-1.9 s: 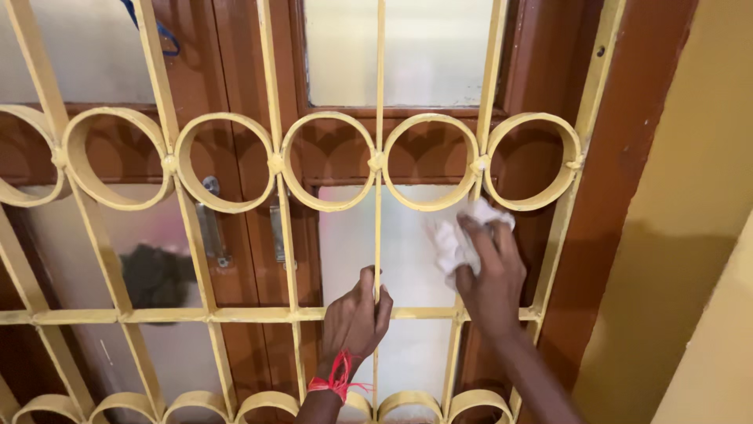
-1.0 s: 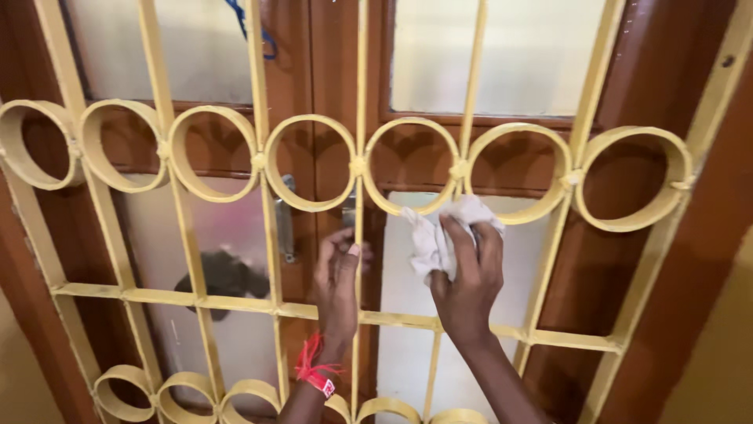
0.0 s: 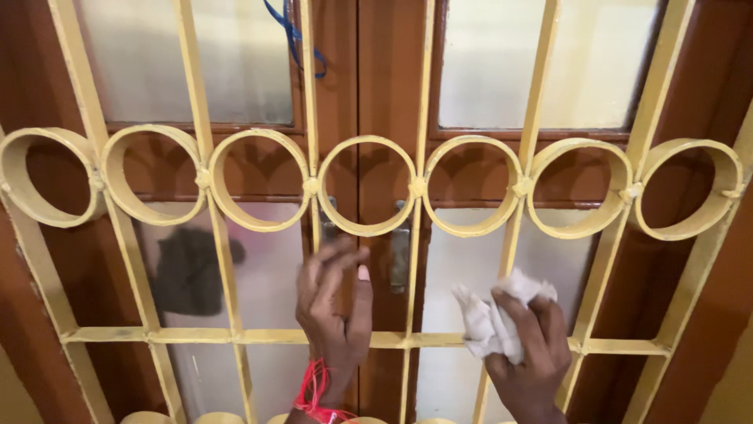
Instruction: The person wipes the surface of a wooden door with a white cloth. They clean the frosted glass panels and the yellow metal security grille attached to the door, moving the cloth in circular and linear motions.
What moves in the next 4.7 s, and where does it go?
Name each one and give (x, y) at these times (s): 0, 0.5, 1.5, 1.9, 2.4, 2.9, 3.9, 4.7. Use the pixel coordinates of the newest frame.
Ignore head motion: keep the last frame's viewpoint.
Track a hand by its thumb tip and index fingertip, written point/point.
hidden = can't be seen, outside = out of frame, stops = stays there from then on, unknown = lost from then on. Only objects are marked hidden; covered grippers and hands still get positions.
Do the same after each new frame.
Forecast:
white cloth: (501, 313) (410, 287) (370, 282) (318, 287) (310, 331) (324, 338) (223, 318) (221, 302)
left hand: (359, 279)/(359, 259) (335, 261)/(320, 207) (267, 276)/(248, 225) (236, 298)/(222, 244) (236, 298)/(224, 247) (249, 318)/(226, 266) (240, 325)/(225, 278) (175, 352)/(171, 328)
right hand: (495, 339)/(500, 290) (407, 324)/(401, 274) (371, 328)/(357, 275) (307, 322)/(298, 284) (319, 367)/(299, 330) (323, 374)/(304, 350) (232, 354)/(223, 301) (228, 324)/(246, 274)

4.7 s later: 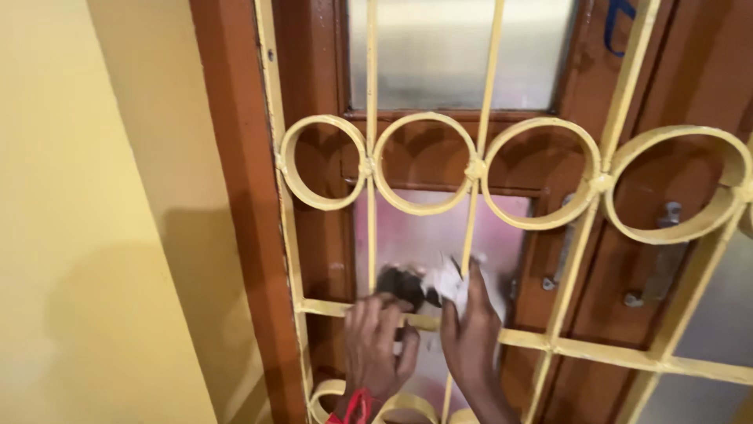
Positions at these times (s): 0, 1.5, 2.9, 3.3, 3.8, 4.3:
white cloth: (447, 283) (348, 263) (396, 255) (470, 275) (473, 296) (573, 280)
left hand: (410, 324)/(404, 302) (251, 239)/(246, 208) (348, 254)/(346, 217) (377, 268)/(376, 235) (429, 276)/(453, 264) (444, 271)/(475, 279)
right hand: (453, 304)/(475, 258) (340, 302)/(325, 254) (383, 303)/(377, 253) (453, 323)/(443, 268) (468, 353)/(451, 304) (551, 313)/(586, 255)

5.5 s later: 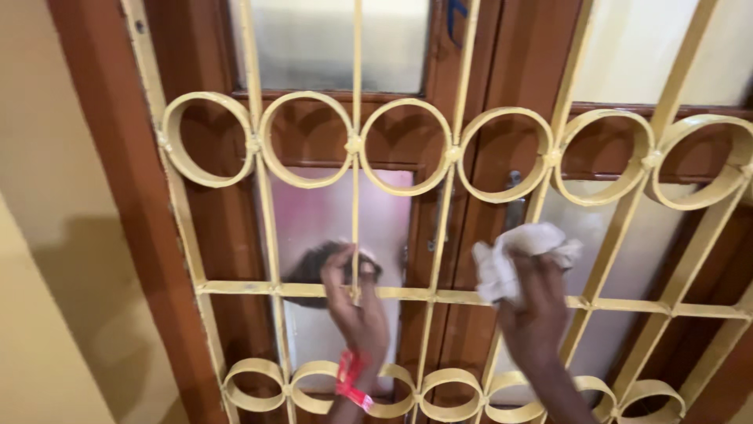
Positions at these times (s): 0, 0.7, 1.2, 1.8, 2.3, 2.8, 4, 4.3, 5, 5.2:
white cloth: (522, 257) (532, 264) (540, 274) (655, 224) (666, 216) (606, 216) (528, 228) (458, 226) (538, 222) (529, 245)
left hand: (366, 264)/(355, 246) (436, 236)/(442, 221) (452, 249)/(447, 230) (574, 255)/(551, 232) (533, 246)/(539, 241) (518, 251)/(528, 245) (422, 246)/(446, 243) (410, 248)/(424, 239) (423, 248)/(439, 241) (432, 250)/(444, 242)
right hand: (506, 291)/(514, 248) (524, 295)/(523, 248) (531, 300)/(527, 259) (629, 260)/(655, 211) (636, 258)/(658, 206) (582, 260)/(600, 211) (505, 269)/(515, 219) (451, 268)/(444, 223) (523, 256)/(532, 205) (523, 279)/(523, 228)

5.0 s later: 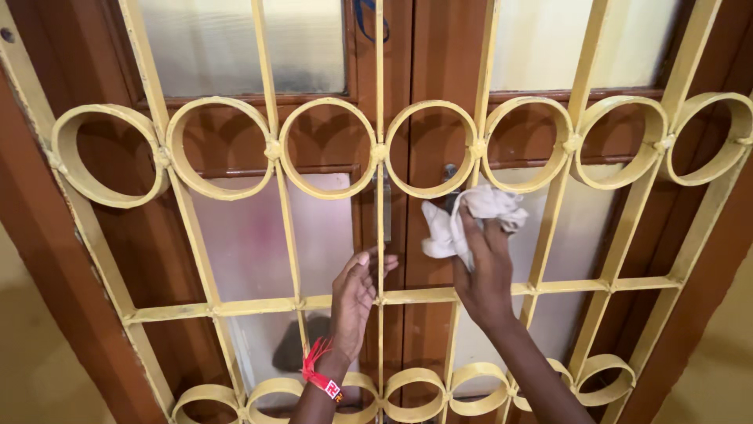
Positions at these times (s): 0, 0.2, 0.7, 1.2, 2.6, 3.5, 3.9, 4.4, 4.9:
white cloth: (473, 221) (470, 244) (620, 208) (576, 251) (680, 218) (647, 251) outside outside outside
left hand: (362, 258)/(382, 248) (372, 258)/(387, 248) (484, 278)/(456, 240) (542, 247)/(510, 201) (555, 251)/(568, 199) (563, 249)/(577, 198) (561, 247)/(575, 199) (661, 240)/(649, 191) (659, 237)/(641, 189)
right hand: (463, 256)/(463, 205) (468, 279)/(461, 228) (591, 235)/(613, 192) (560, 282)/(566, 233) (661, 243)/(691, 202) (643, 282)/(642, 249) (735, 195)/outside (740, 253)/outside (719, 221)/outside

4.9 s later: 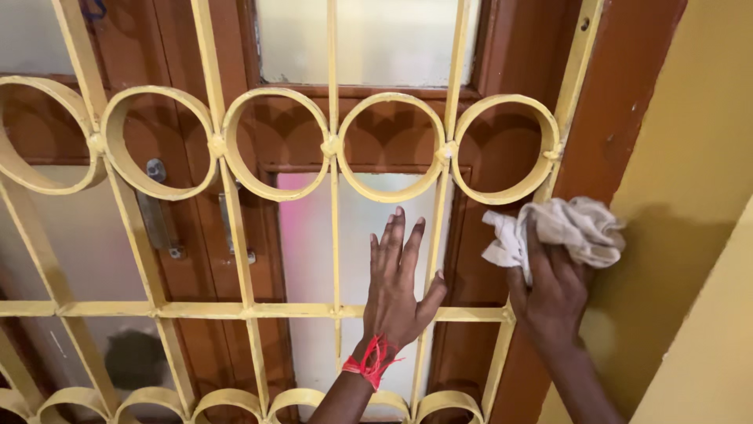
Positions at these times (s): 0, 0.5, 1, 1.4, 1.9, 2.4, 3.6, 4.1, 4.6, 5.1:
white cloth: (555, 234) (529, 298) (469, 222) (447, 290) (469, 208) (456, 290) (352, 275) (271, 243) (250, 290) (140, 237)
left hand: (439, 276)/(417, 220) (439, 284)/(414, 229) (352, 270)/(330, 234) (331, 263)/(358, 262) (333, 265)/(358, 265) (325, 260)/(355, 262) (224, 256)/(260, 254) (157, 251)/(195, 242) (146, 261)/(183, 250) (56, 251)/(107, 233)
right hand: (514, 262)/(536, 219) (507, 330)/(505, 298) (432, 260)/(436, 220) (430, 330)/(425, 295) (434, 245)/(448, 194) (439, 324)/(431, 287) (338, 305)/(332, 269) (262, 280)/(243, 239) (242, 326)/(228, 276) (125, 282)/(103, 225)

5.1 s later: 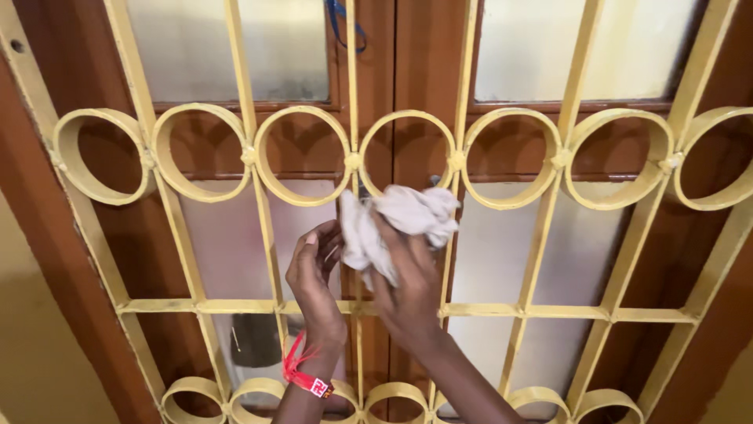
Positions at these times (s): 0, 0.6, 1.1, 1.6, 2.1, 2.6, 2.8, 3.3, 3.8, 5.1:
white cloth: (398, 224) (357, 279) (317, 287) (300, 292) (249, 229) (274, 264) (270, 257) (271, 237) (238, 297) (177, 222)
left hand: (309, 238)/(334, 222) (296, 264)/(319, 254) (277, 281)/(303, 260) (289, 279)/(301, 267) (259, 223)/(214, 223) (282, 268)/(261, 250) (279, 252)/(262, 239) (279, 233)/(259, 220) (241, 293)/(223, 271) (187, 225)/(155, 193)
right hand: (376, 265)/(378, 213) (350, 311)/(338, 264) (316, 299)/(311, 252) (307, 312)/(304, 259) (377, 258)/(371, 241) (346, 244)/(370, 204) (337, 246)/(369, 201) (327, 260)/(364, 209) (327, 266)/(361, 216) (327, 250)/(334, 217)

